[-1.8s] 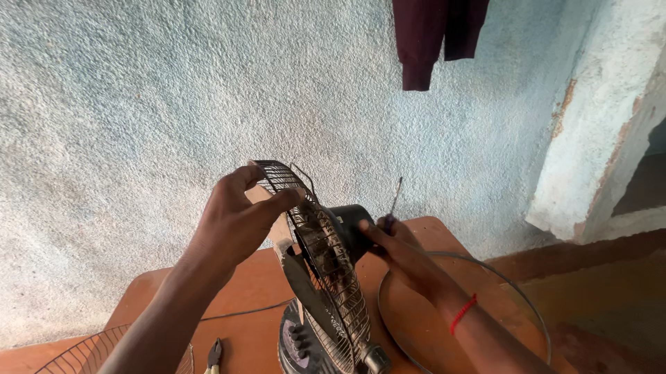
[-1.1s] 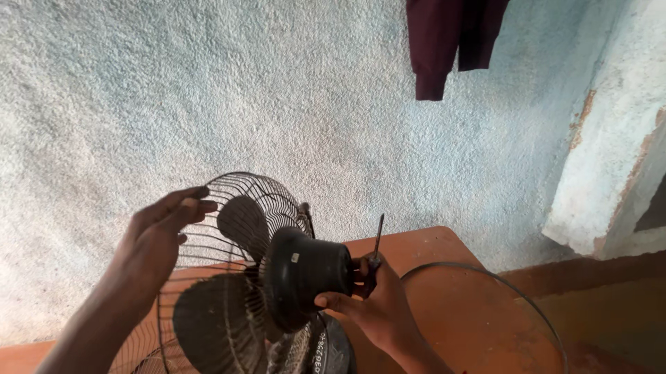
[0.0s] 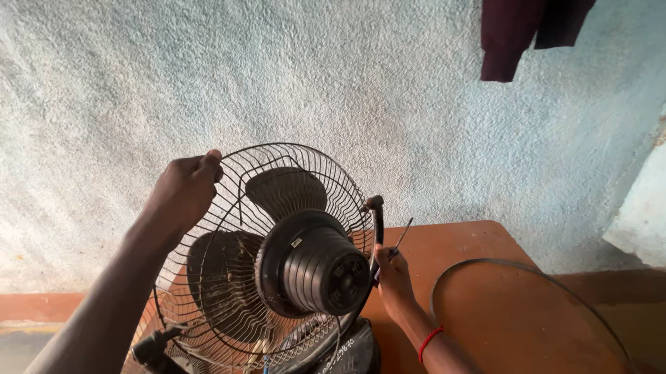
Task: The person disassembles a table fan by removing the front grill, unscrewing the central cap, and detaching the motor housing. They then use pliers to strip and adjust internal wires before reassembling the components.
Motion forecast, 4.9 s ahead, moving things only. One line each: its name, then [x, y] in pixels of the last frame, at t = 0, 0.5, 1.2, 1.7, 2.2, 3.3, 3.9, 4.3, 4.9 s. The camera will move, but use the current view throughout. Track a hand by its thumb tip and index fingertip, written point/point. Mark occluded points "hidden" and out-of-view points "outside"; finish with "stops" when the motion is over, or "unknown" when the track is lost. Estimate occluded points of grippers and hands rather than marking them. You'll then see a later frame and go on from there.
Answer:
black table fan: [273, 265] [278, 264] [327, 304] [354, 326] [364, 345] [369, 353] [365, 360] stops
purple-handled screwdriver: [395, 249] [410, 234] [455, 240] [463, 254] [468, 267] [479, 289] [535, 343] [535, 336] [526, 337]
black motor cover: [314, 267] [306, 251] [331, 272] [350, 288] [360, 305] [362, 312] [362, 316] stops
left hand: [217, 149]/[221, 176] [201, 149]/[198, 190] [245, 228]/[245, 247] [266, 255]/[272, 278] [284, 283]/[287, 312] [312, 315]/[305, 301] outside/[443, 346] outside/[445, 351] outside/[445, 353]
right hand: [378, 246]/[380, 266] [388, 234]/[385, 247] [431, 247]/[441, 260] [445, 265]/[461, 270] [450, 279]/[468, 285] [463, 297]/[478, 314] [522, 339]/[512, 358] [535, 332]/[526, 354] [523, 330]/[515, 358]

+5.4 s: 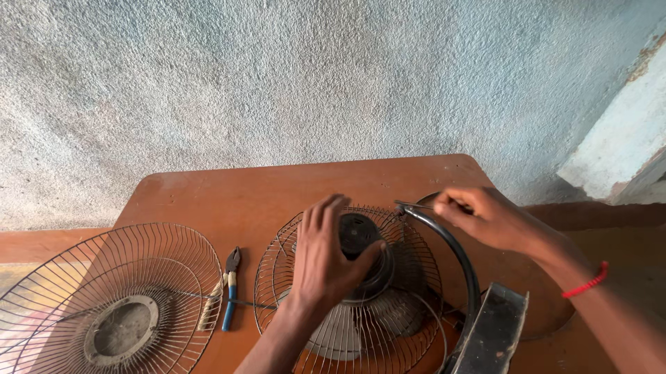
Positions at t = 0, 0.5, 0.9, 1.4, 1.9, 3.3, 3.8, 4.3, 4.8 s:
purple-handled screwdriver: [434, 208] [400, 201] [381, 194] [373, 190] [372, 192] [357, 189] [360, 186] [362, 189] [365, 189]
black motor cover: [361, 251] [354, 250] [355, 252] [355, 251] [354, 251] [350, 259] stops
left hand: [378, 247]/[345, 200] [379, 258]/[343, 212] [377, 255]/[345, 213] [375, 254]/[344, 213] [375, 253]/[342, 213] [347, 215]/[356, 205] [346, 216]/[356, 205] [355, 213]/[357, 199] [368, 204]/[360, 192]
right hand: [436, 213]/[441, 220] [391, 213]/[398, 200] [371, 187]/[388, 191] [359, 162]/[379, 183] [356, 163]/[376, 182] [333, 174]/[361, 187] [334, 186]/[357, 176] [353, 177]/[367, 164] [348, 169]/[361, 162]

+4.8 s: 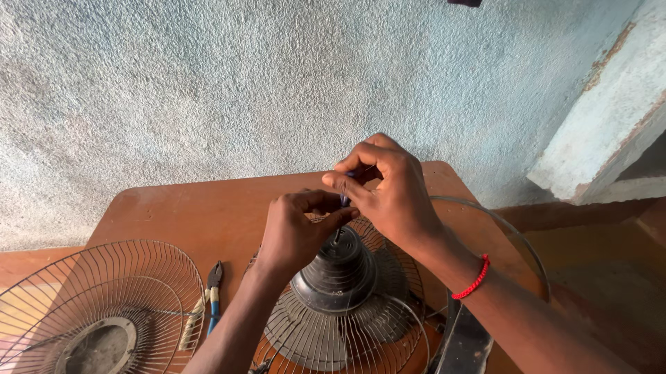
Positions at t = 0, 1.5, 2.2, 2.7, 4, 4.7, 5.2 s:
purple-handled screwdriver: [344, 201] [328, 202] [333, 197] [334, 202] [336, 196] stops
left hand: [348, 214]/[340, 203] [332, 207]/[339, 203] [332, 208]/[340, 201] [342, 212]/[331, 205] [334, 206]/[339, 198] [335, 206]/[338, 213] [343, 205]/[330, 202]
right hand: [327, 181]/[340, 174] [324, 186]/[321, 173] [330, 179]/[335, 162] [328, 184]/[335, 174] [332, 182]/[333, 171] [323, 190]/[324, 172] [330, 182]/[329, 166]

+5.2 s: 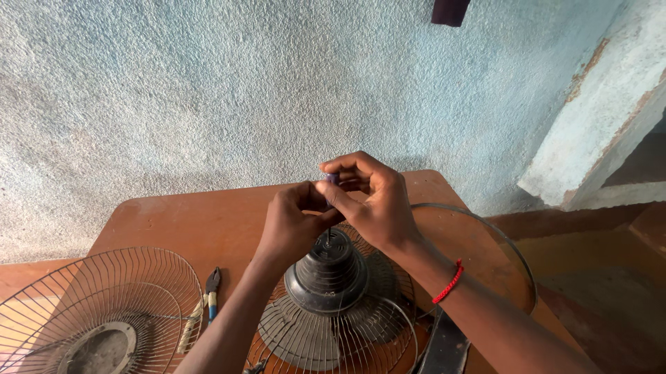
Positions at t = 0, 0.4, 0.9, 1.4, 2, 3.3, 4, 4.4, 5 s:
purple-handled screwdriver: [331, 201] [333, 201] [332, 199] [335, 198] [331, 200] [336, 199] [353, 206] [328, 216] [271, 237]
small metal screw: [329, 246] [329, 246] [329, 246] [329, 246] [329, 246] [329, 246] [325, 239] [290, 226] [245, 250]
left hand: [339, 209]/[327, 207] [328, 204]/[339, 199] [338, 210]/[331, 202] [334, 208]/[334, 202] [333, 210]/[336, 204] [332, 208]/[335, 198] [318, 239]/[322, 232] [285, 225]/[283, 223] [242, 250]/[238, 247]
right hand: [325, 186]/[325, 172] [333, 181]/[328, 167] [331, 183]/[332, 173] [330, 182]/[334, 171] [330, 186]/[323, 168] [332, 185]/[332, 171] [344, 193]/[335, 184] [318, 214]/[314, 214] [266, 246]/[264, 243]

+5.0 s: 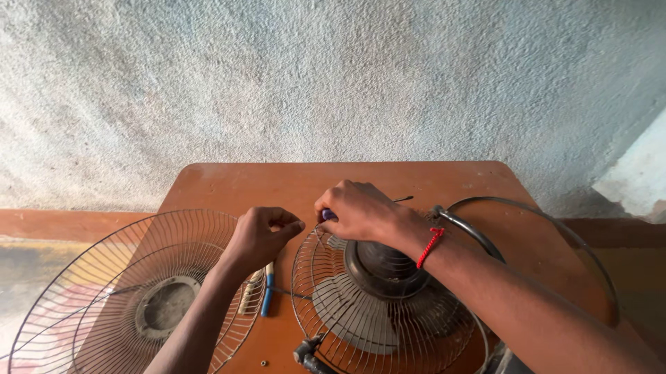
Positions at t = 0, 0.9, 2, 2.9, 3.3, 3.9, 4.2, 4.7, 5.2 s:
purple-handled screwdriver: [331, 215] [294, 209] [387, 188] [512, 194] [550, 228] [555, 268] [553, 260] [512, 214] [423, 224]
black motor cover: [385, 264] [385, 264] [385, 264] [385, 264] [385, 264] [385, 264] [385, 264] [385, 264] [393, 252]
small metal screw: [305, 225] [275, 215] [368, 198] [490, 204] [531, 236] hidden hidden hidden hidden
left hand: [300, 225]/[295, 221] [270, 217]/[272, 214] [364, 201]/[360, 196] [479, 212]/[478, 205] [511, 250]/[519, 239] [530, 263]/[514, 265] [523, 256]/[508, 255] [489, 254]/[493, 249] [399, 264]/[385, 206]
right hand: [326, 224]/[323, 220] [283, 218]/[281, 216] [372, 204]/[369, 196] [493, 212]/[486, 204] [530, 243]/[535, 240] [546, 283]/[552, 280] [542, 268]/[550, 271] [489, 217]/[496, 225] [413, 257]/[408, 217]

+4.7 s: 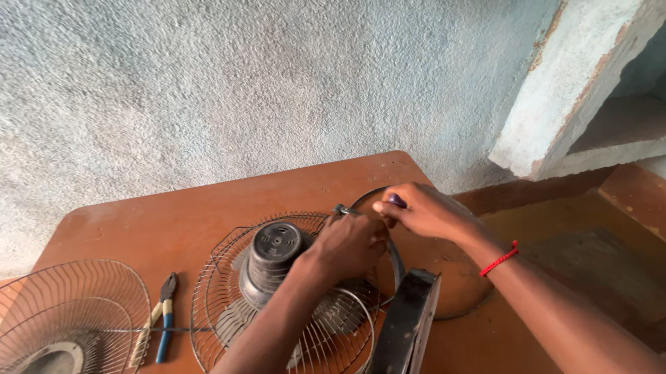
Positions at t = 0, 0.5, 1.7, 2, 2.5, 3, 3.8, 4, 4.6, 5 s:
purple-handled screwdriver: [396, 201] [315, 226] [316, 178] [345, 154] [403, 151] [455, 189] [473, 219] [478, 206] [351, 223] [338, 231]
black motor cover: [276, 260] [285, 260] [278, 220] [290, 192] [349, 177] [421, 213] [436, 247] stops
left hand: [379, 242]/[384, 236] [293, 271]/[277, 215] [244, 197]/[245, 187] [243, 200]/[244, 190] [272, 219]/[270, 207] [274, 227]/[274, 209] [237, 242]/[242, 230] [237, 247]/[240, 245] [279, 269]/[251, 261] [266, 281]/[245, 270]
right hand: [376, 207]/[387, 213] [307, 260]/[302, 222] [295, 237]/[291, 178] [312, 205]/[320, 146] [363, 188]/[382, 142] [424, 222]/[442, 182] [449, 222]/[468, 218] [462, 201]/[460, 201] [333, 238]/[335, 236] [323, 250]/[326, 246]

